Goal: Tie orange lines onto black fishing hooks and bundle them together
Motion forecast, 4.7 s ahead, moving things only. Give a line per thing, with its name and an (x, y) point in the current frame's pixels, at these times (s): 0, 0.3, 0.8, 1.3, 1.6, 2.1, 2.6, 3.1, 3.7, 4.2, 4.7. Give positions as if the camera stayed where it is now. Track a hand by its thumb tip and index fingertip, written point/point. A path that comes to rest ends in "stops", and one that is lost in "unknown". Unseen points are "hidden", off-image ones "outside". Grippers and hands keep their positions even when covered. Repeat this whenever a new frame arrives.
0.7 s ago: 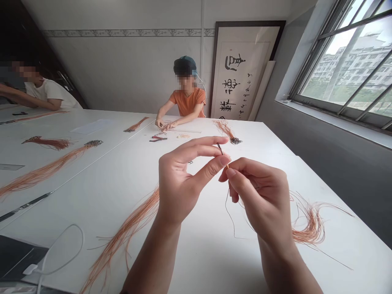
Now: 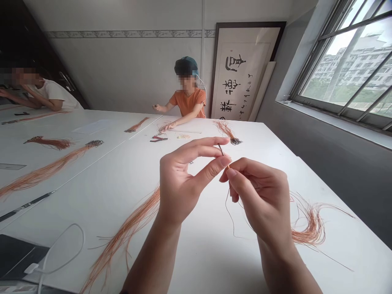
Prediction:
left hand: (230, 161)/(232, 162) (231, 160)/(232, 163) (232, 161)/(232, 163) (233, 160)/(232, 163) (234, 162)/(233, 165) (233, 163)/(232, 165) (235, 164)/(235, 165) (234, 165)/(239, 168) (238, 165)/(239, 167) stops
right hand: (227, 173)/(226, 191) (227, 173)/(226, 191) (226, 173)/(225, 191) (228, 173)/(227, 191) (228, 174)/(230, 195) (232, 177)/(235, 197) (232, 178)/(237, 198) (234, 177)/(237, 202) stops

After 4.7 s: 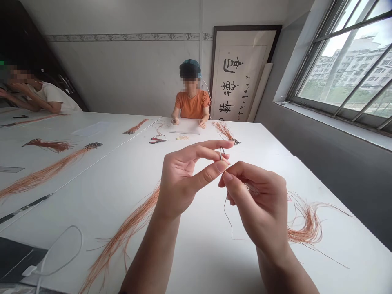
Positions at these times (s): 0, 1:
left hand: (231, 165)/(230, 169) (218, 162)/(217, 164)
right hand: (226, 177)/(228, 200) (230, 154)/(225, 151)

